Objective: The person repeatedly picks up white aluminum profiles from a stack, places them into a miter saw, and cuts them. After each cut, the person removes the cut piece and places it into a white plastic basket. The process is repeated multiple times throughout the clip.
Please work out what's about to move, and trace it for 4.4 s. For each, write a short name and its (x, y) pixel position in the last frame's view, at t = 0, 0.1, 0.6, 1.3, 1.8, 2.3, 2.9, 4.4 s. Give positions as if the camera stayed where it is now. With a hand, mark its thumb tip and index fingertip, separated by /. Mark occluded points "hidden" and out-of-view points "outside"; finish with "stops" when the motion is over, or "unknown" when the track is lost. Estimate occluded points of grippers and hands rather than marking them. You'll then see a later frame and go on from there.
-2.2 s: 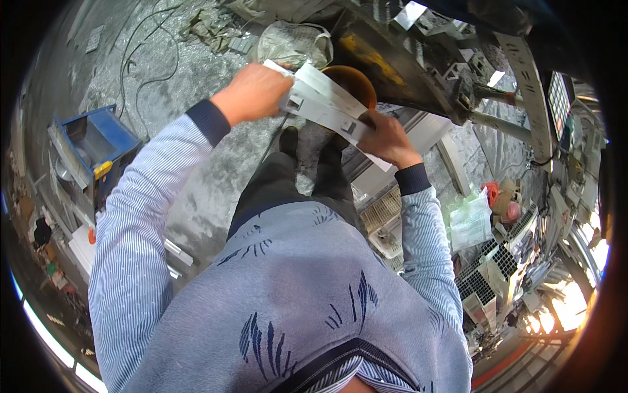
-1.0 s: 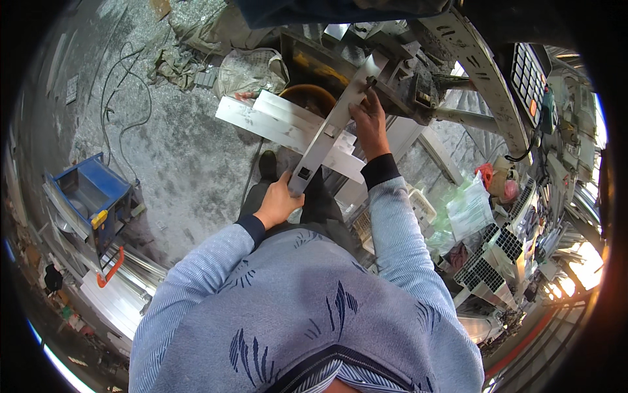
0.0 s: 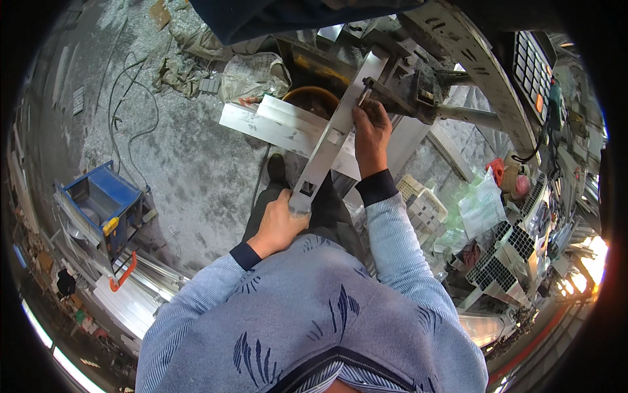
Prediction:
aluminum profile with square cutouts: (338, 131) (337, 130) (337, 129) (352, 103) (349, 104) (351, 102) (352, 103) (357, 99)
left hand: (306, 212)/(294, 199) (306, 213)/(294, 200) (305, 212)/(293, 197) (338, 159)/(324, 142) (337, 155)/(330, 152) (339, 149)/(334, 152) (341, 150)/(335, 150) (345, 150)/(338, 139)
right hand: (355, 110)/(357, 102) (355, 111)/(358, 104) (362, 112)/(368, 108) (385, 141)/(388, 135) (426, 114)/(435, 98) (421, 114)/(430, 95) (356, 105)/(364, 94) (348, 86)/(345, 91)

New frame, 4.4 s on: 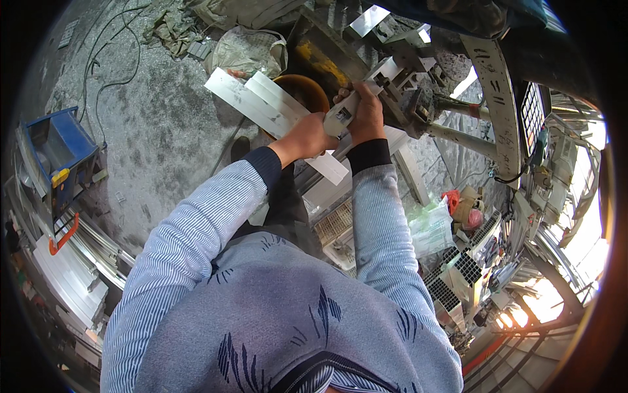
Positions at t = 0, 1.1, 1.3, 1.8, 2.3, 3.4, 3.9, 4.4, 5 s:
aluminum profile with square cutouts: (359, 96) (333, 133) (385, 209) (371, 241) (358, 243) (374, 230) (371, 230) (384, 228) (383, 228)
left hand: (335, 141)/(327, 130) (241, 186)/(238, 169) (271, 180)/(274, 166) (452, 152)/(502, 134) unknown
right hand: (355, 81)/(350, 86) (248, 189)/(253, 151) (279, 201)/(295, 173) (340, 232)/(339, 226) (343, 234)/(338, 230) (369, 214)/(362, 223) (366, 212)/(357, 221) (369, 202)/(367, 207) (318, 147)/(316, 147)

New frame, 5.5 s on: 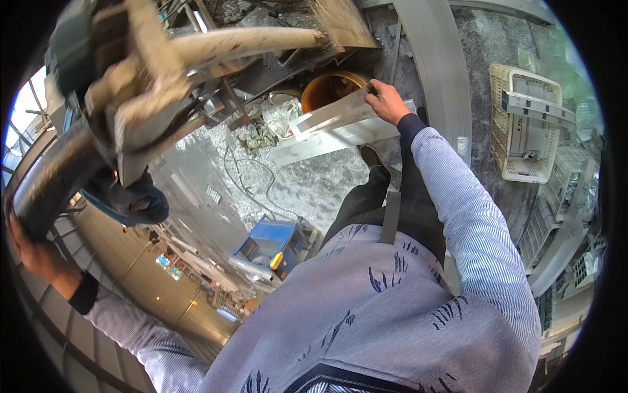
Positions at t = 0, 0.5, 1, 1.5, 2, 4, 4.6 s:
plain white aluminum profile: (334, 111) (360, 117) (333, 167) (315, 145) (320, 138) (304, 135) (301, 134)
left hand: (18, 210)/(14, 193) (69, 218)/(59, 211) (302, 221)/(294, 200) (342, 211)/(328, 197) (351, 195)/(341, 187) (336, 208)/(330, 196) (333, 203)/(324, 192)
right hand: (369, 95)/(371, 90) (465, 77)/(461, 84) (377, 106)/(382, 102) (292, 119)/(295, 106) (290, 110)/(290, 96) (289, 117)/(285, 103) (282, 118)/(278, 107)

